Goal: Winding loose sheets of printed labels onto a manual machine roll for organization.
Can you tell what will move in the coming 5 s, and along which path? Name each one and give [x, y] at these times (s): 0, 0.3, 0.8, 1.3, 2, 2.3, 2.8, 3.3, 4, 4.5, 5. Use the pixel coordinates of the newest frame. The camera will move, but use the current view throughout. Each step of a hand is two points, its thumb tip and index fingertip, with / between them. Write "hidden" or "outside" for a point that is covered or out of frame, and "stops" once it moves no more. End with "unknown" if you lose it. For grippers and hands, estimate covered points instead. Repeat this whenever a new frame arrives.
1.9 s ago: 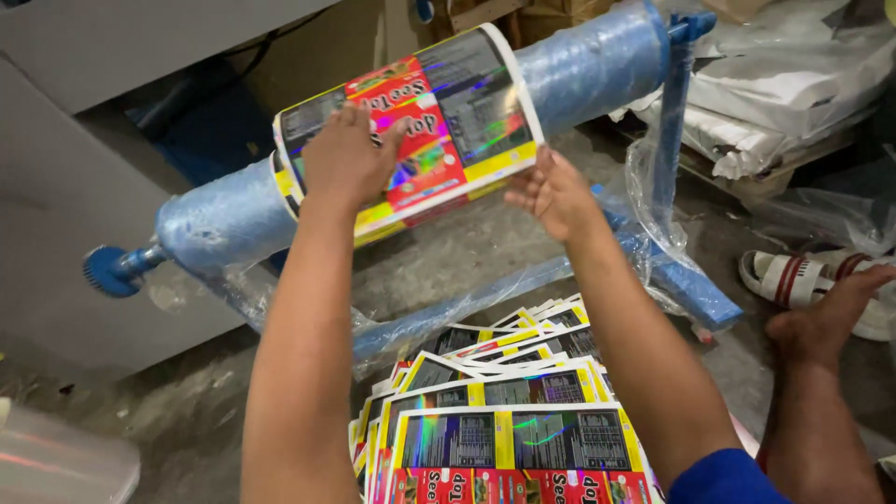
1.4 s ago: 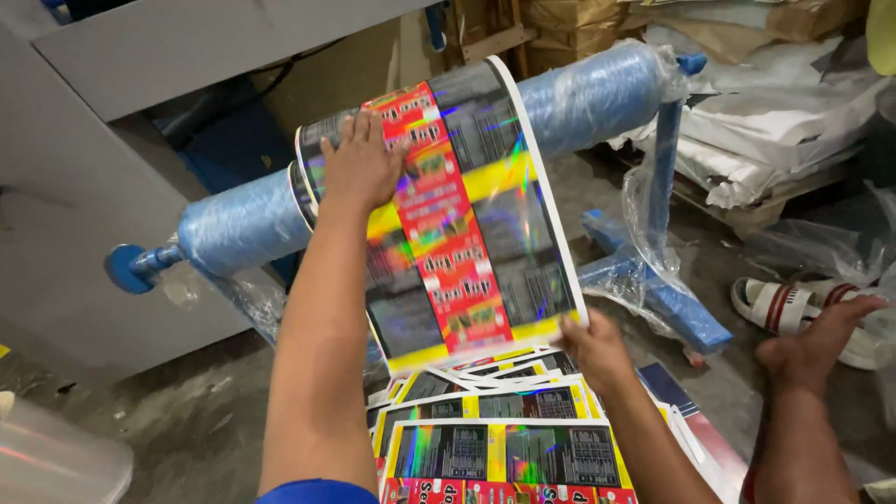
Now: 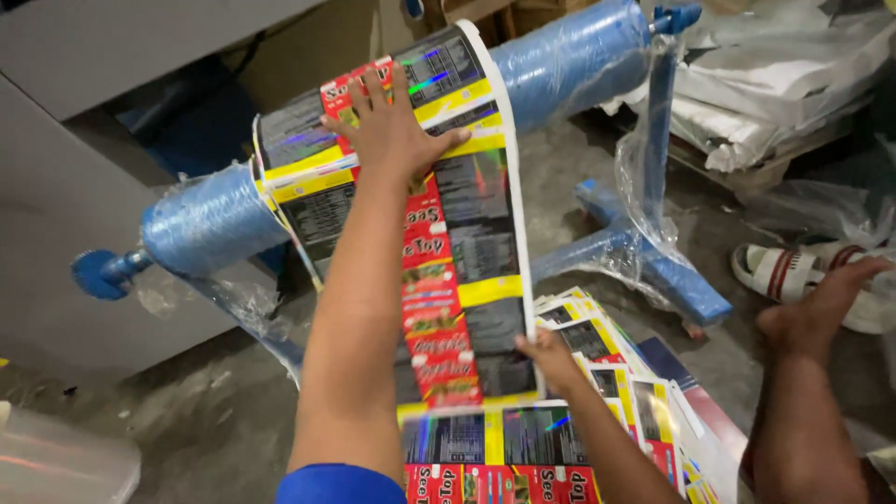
blue roller wound with printed labels: [392, 140] [382, 151] [384, 161] [389, 153] [375, 160] [384, 147] [383, 142] [390, 142] [389, 158] [386, 156] [397, 151]
red and black label sheet: [431, 297] [450, 403] [467, 474] [467, 474] [467, 474] [467, 474] [467, 474] hidden hidden hidden hidden
red and black label sheet: hidden hidden [374, 141] [404, 197] [451, 326] [451, 331] [443, 301] [476, 463] [493, 483] stops
red and black label sheet: hidden hidden hidden hidden hidden hidden hidden hidden [377, 163] [438, 291] [468, 366]
left hand: [464, 134]/[392, 69] [408, 122]/[361, 84] [355, 175]/[329, 150] [358, 147]/[327, 111] [346, 127]/[319, 107] [397, 116]/[353, 101] [490, 114]/[422, 54] [394, 96]/[347, 75] [365, 167]/[325, 131] [364, 128]/[330, 101] [382, 127]/[340, 100]
right hand: [519, 347]/[513, 344] [555, 402]/[545, 395] [513, 172]/[496, 176] [551, 300]/[549, 299] [583, 324]/[577, 322] [561, 336]/[550, 326] [528, 318]/[523, 319] [534, 411]/[532, 397] [524, 230]/[524, 228] [540, 323]/[532, 310] [606, 327]/[591, 317]

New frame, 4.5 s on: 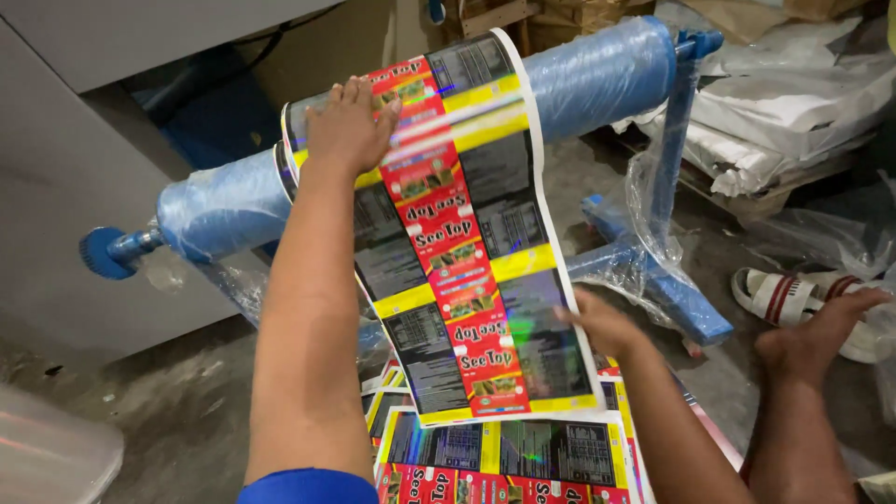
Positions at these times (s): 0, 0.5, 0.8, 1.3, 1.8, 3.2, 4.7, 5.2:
blue roller wound with printed labels: [413, 137] [425, 133] [413, 125] [420, 123] [404, 112] [416, 133] [414, 126] [414, 126]
red and black label sheet: [455, 277] [492, 350] [481, 332] [466, 290] [459, 379] [518, 470] hidden hidden
red and black label sheet: hidden hidden hidden hidden hidden [472, 288] [474, 390] [486, 459]
left hand: [394, 106]/[360, 77] [414, 107]/[371, 76] [502, 110]/[447, 53] [532, 132]/[457, 50] [514, 118]/[438, 37] [418, 103]/[374, 70] [515, 101]/[455, 53] [414, 99]/[375, 88]
right hand: [553, 315]/[545, 302] [629, 321]/[614, 310] [567, 325]/[557, 318] [540, 298]/[532, 294] [535, 358]/[527, 346] [554, 286]/[546, 274] [552, 384]/[546, 377] [517, 225]/[506, 228]

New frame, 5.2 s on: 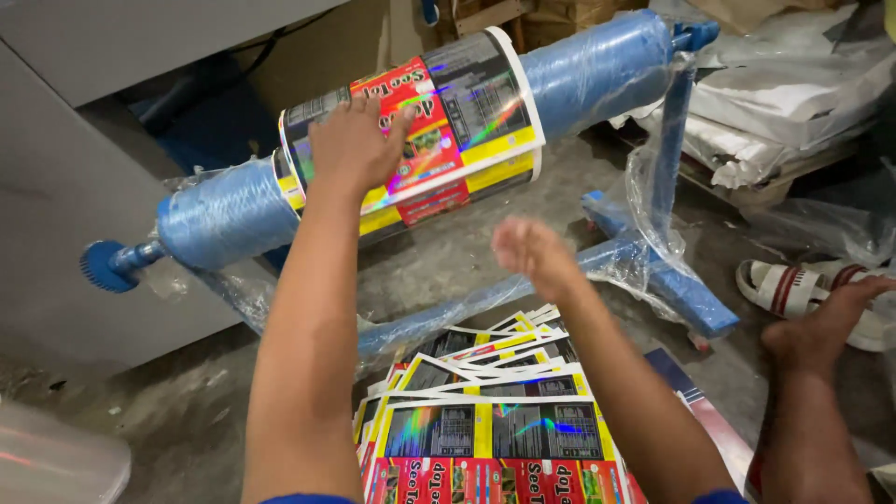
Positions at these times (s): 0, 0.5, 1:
red and black label sheet: [409, 119] [436, 158] [451, 245]
left hand: [411, 111]/[373, 101] [418, 139]/[382, 98] [412, 113]/[379, 84]
right hand: [518, 233]/[507, 235] [555, 259]/[553, 254] [552, 298]/[545, 289]

